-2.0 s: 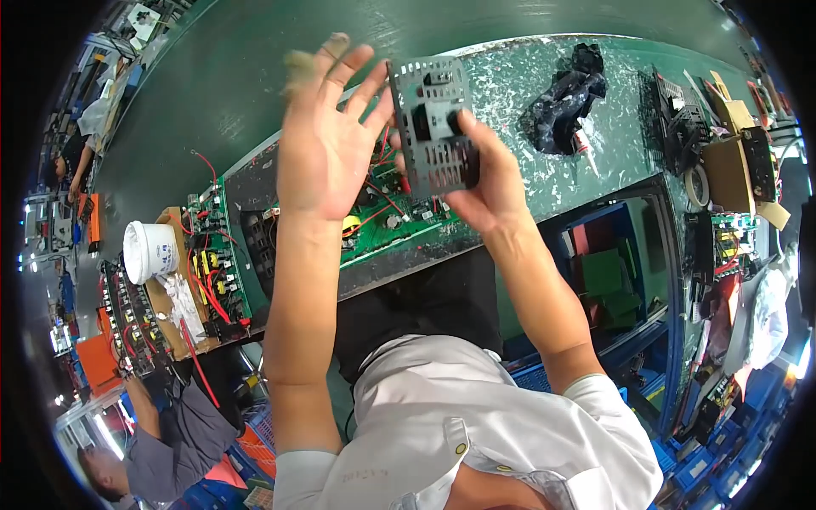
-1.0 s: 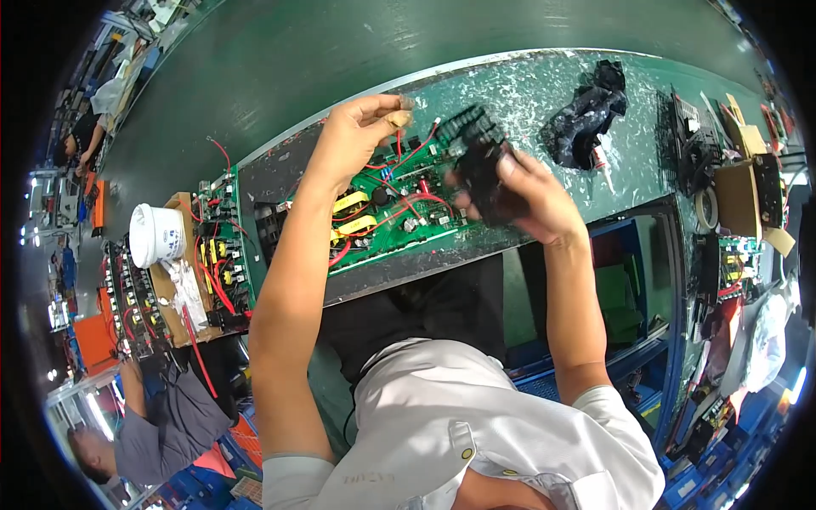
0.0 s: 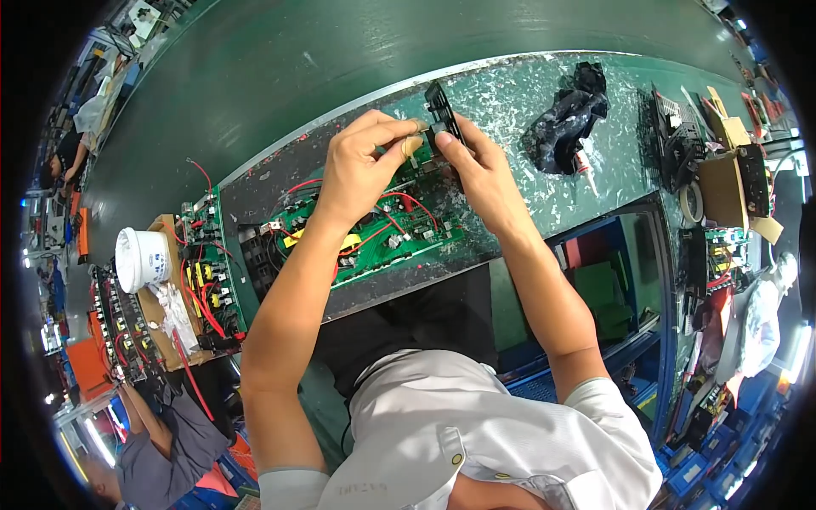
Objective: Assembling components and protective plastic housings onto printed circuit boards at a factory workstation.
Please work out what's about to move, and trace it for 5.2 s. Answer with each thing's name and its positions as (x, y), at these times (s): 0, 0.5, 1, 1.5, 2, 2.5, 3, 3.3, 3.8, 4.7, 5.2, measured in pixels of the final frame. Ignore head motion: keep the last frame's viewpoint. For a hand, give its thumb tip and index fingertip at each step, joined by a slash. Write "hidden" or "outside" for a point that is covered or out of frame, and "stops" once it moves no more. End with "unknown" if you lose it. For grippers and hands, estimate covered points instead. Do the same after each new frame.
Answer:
black perforated end panel: (446, 125) (436, 138) (445, 131) (439, 130) (440, 129) (428, 131) (428, 129) (430, 132) (432, 136) (457, 137) (425, 102)
left hand: (412, 144)/(418, 124) (408, 147)/(411, 138) (332, 166)/(328, 148) (437, 180)/(446, 153) (306, 169)/(307, 157) (412, 172)/(423, 158) (408, 174)/(413, 159) (413, 173)/(413, 160) (416, 175)/(411, 172) (410, 362)/(406, 344) (410, 345)/(405, 329)
right hand: (439, 137)/(435, 118) (426, 150)/(439, 116) (437, 145)/(445, 113) (424, 161)/(447, 114) (437, 147)/(445, 127) (437, 148)/(439, 123) (435, 148)/(435, 122) (434, 157)/(443, 123) (438, 162)/(447, 119) (469, 154)/(466, 123) (435, 190)/(425, 166)

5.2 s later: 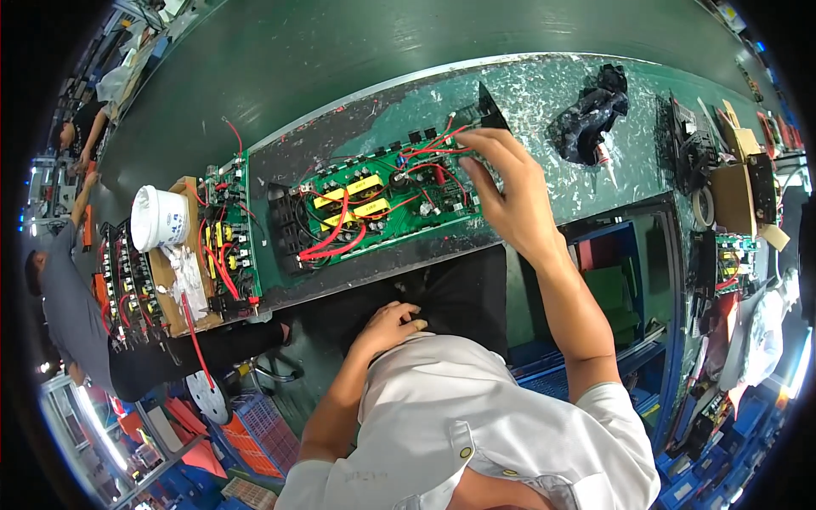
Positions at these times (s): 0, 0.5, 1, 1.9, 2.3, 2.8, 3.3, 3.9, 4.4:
left hand: (423, 327)/(419, 311) (375, 210)/(362, 158) (379, 164)/(385, 143) (340, 166)/(346, 150) (330, 154)/(332, 130) (438, 157)/(449, 145) (374, 145)/(384, 116) (386, 152)/(388, 148) (328, 124)/(328, 126)
right hand: (472, 162)/(465, 138) (475, 176)/(473, 150) (474, 156)/(463, 149) (462, 150)/(449, 137) (420, 192)/(423, 187) (484, 167)/(485, 157) (454, 189)/(453, 185) (455, 227)/(449, 215) (474, 184)/(470, 177)

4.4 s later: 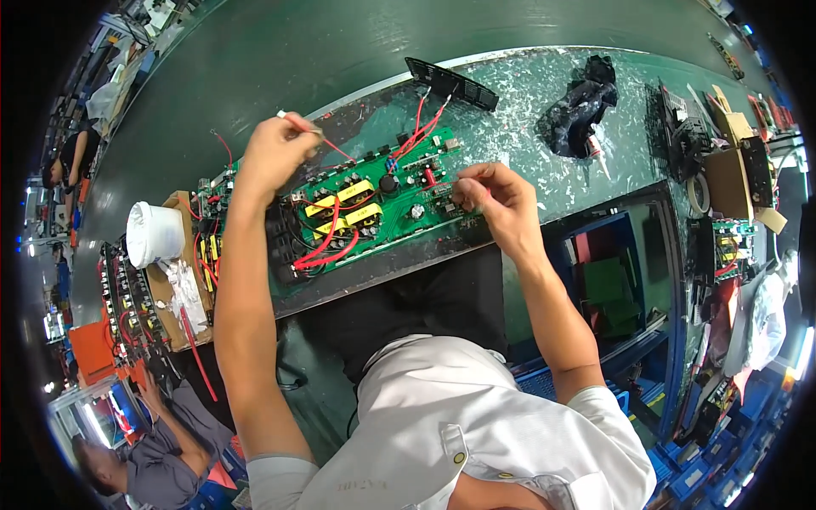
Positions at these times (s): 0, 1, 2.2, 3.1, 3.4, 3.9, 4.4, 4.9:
black perforated end panel: (451, 84) (451, 84) (451, 84) (451, 84) (451, 84) (450, 84) (466, 136) (462, 140)
left hand: (315, 134)/(315, 136) (389, 167)/(377, 157) (383, 155)/(376, 145) (458, 168)/(465, 159) (458, 159)/(462, 153) (440, 145)/(439, 139) (428, 143)/(429, 131) (431, 146)/(434, 135)
right hand: (464, 185)/(459, 178) (462, 153)/(459, 152) (476, 153)/(477, 154) (472, 152)/(469, 149) (481, 144)/(473, 148) (445, 64)/(460, 28) (467, 154)/(461, 114) (464, 155)/(458, 118)

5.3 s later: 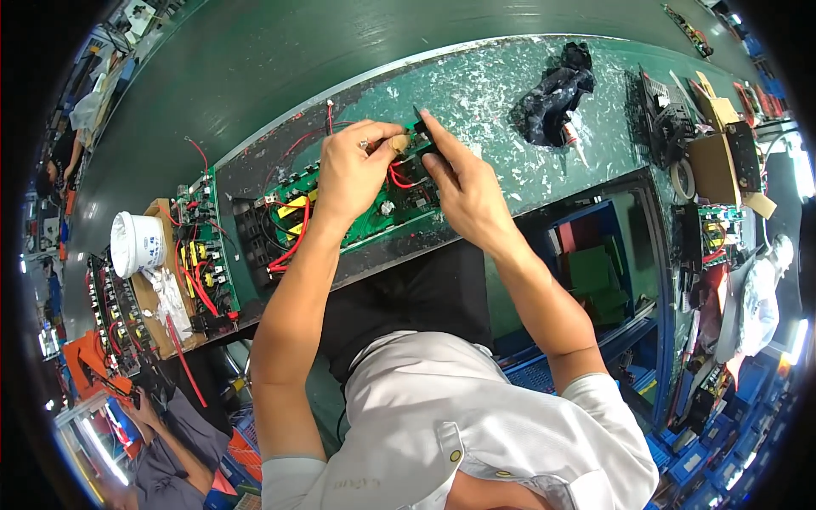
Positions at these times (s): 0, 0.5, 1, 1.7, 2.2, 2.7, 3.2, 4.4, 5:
black perforated end panel: (427, 140) (432, 136) (433, 132) (430, 140) (430, 140) (431, 139) (431, 139) (450, 126) (460, 149)
left hand: (399, 139)/(400, 130) (377, 148)/(387, 121) (407, 166)/(417, 138) (398, 144)/(397, 130) (401, 144)/(400, 132) (399, 144)/(401, 130) (405, 143)/(404, 129) (327, 124)/(333, 102) (341, 240)/(340, 228)
right hand: (428, 159)/(425, 115) (431, 149)/(443, 109) (421, 153)/(424, 150) (429, 153)/(425, 114) (428, 156)/(425, 115) (429, 153)/(427, 114) (430, 153)/(428, 114) (449, 134)/(446, 109) (384, 260)/(382, 255)

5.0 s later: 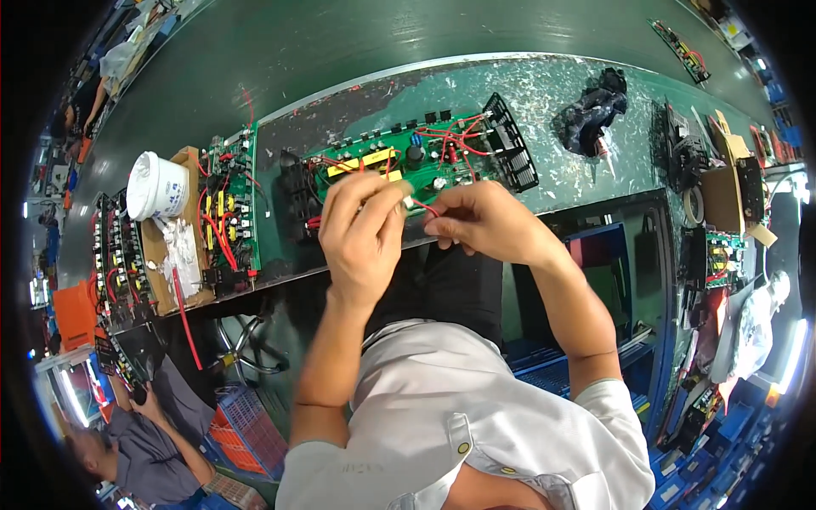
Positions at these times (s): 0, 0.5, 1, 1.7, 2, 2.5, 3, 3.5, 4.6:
left hand: (393, 203)/(399, 188) (404, 204)/(399, 193) (425, 230)/(419, 218) (424, 247)/(422, 237) (428, 231)/(418, 224) (431, 231)/(421, 222) (422, 235)/(422, 213) (405, 233)/(414, 211) (389, 247)/(397, 224)
right hand: (430, 228)/(427, 225) (434, 185)/(424, 177) (439, 223)/(435, 212) (441, 230)/(437, 232) (444, 227)/(441, 222) (447, 226)/(445, 225) (480, 183)/(486, 177) (475, 184)/(480, 178) (417, 234)/(415, 236)

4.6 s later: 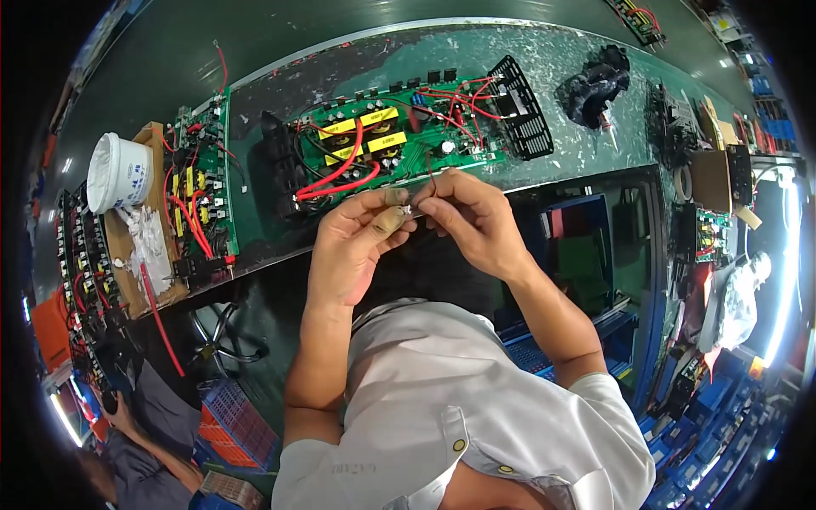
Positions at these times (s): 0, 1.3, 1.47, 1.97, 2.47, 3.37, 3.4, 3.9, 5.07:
glue tube wrapped in black rag: (597, 89) (597, 89) (597, 89) (597, 89) (597, 93) (610, 143) (617, 148) (538, 172) (536, 181)
left hand: (395, 218)/(401, 191) (426, 221)/(419, 199) (423, 237)/(420, 213) (431, 313)/(439, 290) (502, 221)/(505, 184) (576, 135)/(581, 76) (580, 117)/(583, 61) (455, 139)/(462, 125) unknown
right hand: (426, 203)/(423, 205) (485, 148)/(493, 146) (483, 151)/(491, 156) (601, 96)/(614, 94) (603, 109)/(603, 103) (608, 154)/(588, 167) (620, 161)/(599, 168) (515, 181)/(503, 171) (508, 191)/(505, 179)

